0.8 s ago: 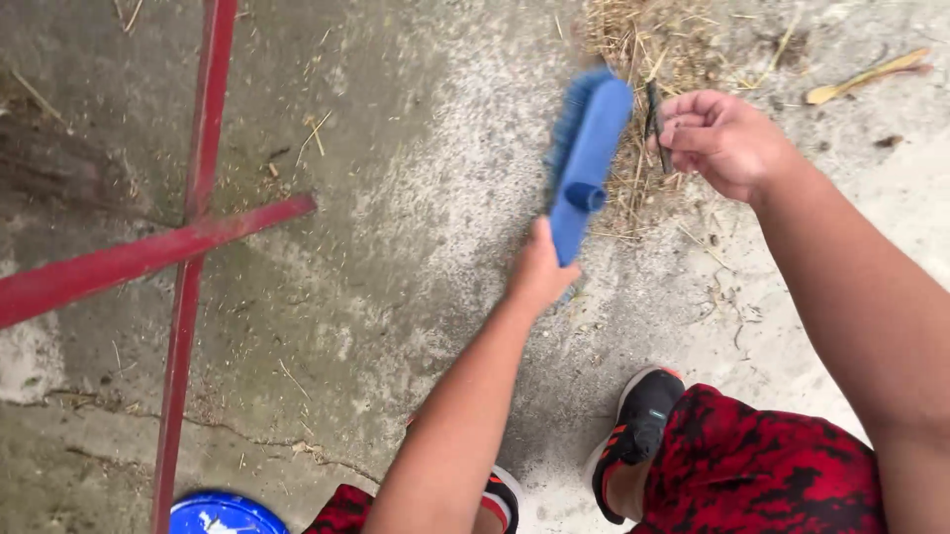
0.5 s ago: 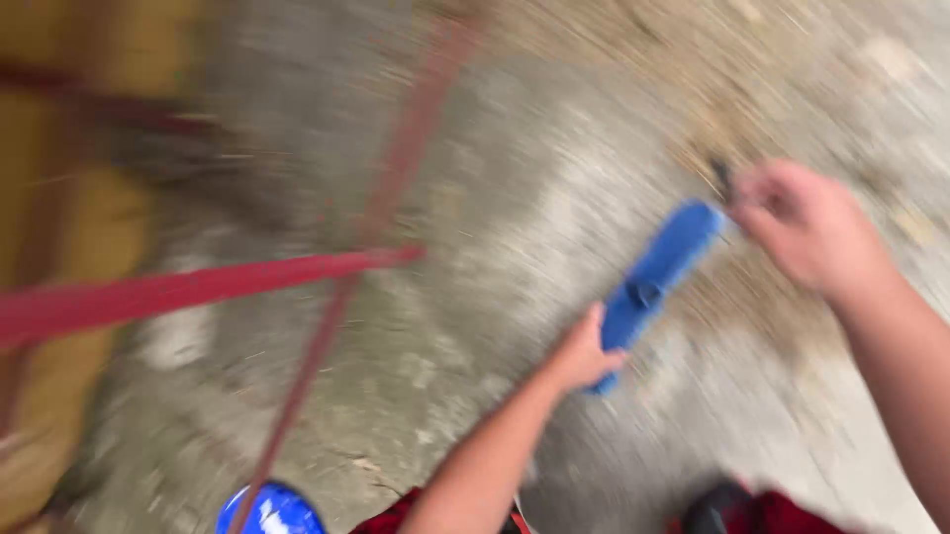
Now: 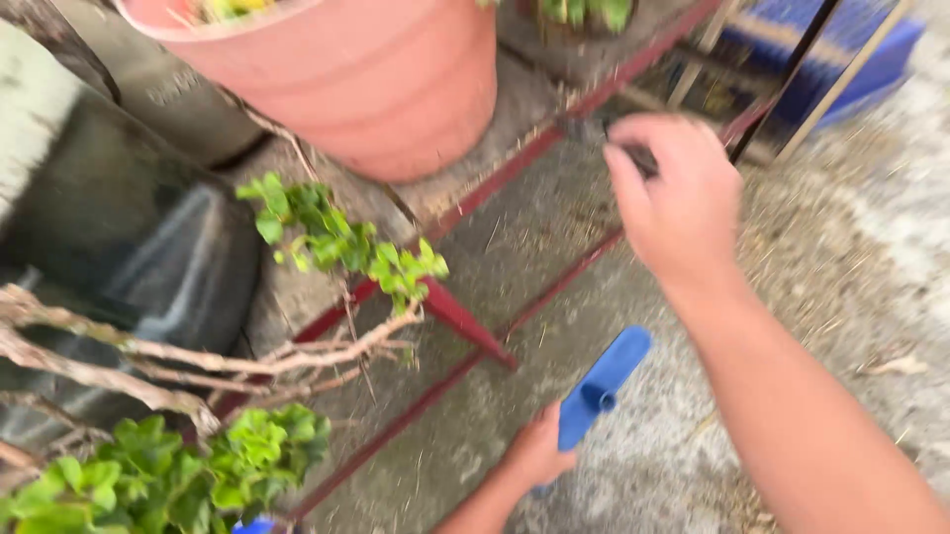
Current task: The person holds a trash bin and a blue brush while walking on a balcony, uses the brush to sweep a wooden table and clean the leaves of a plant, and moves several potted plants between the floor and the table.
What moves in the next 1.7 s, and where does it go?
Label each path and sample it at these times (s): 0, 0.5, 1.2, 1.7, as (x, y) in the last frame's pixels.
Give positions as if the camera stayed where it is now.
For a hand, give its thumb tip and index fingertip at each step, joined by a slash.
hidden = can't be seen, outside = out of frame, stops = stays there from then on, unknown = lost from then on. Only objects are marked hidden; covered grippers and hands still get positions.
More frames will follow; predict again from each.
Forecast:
blue scrub brush: (597, 395) (568, 389) (499, 331) (499, 337)
left hand: (573, 454)/(558, 404) (553, 442)/(530, 394) (539, 373)/(504, 360) (515, 404)/(495, 373)
right hand: (608, 156)/(620, 142) (695, 368)/(698, 357) outside/(769, 533) (738, 475)/(736, 468)

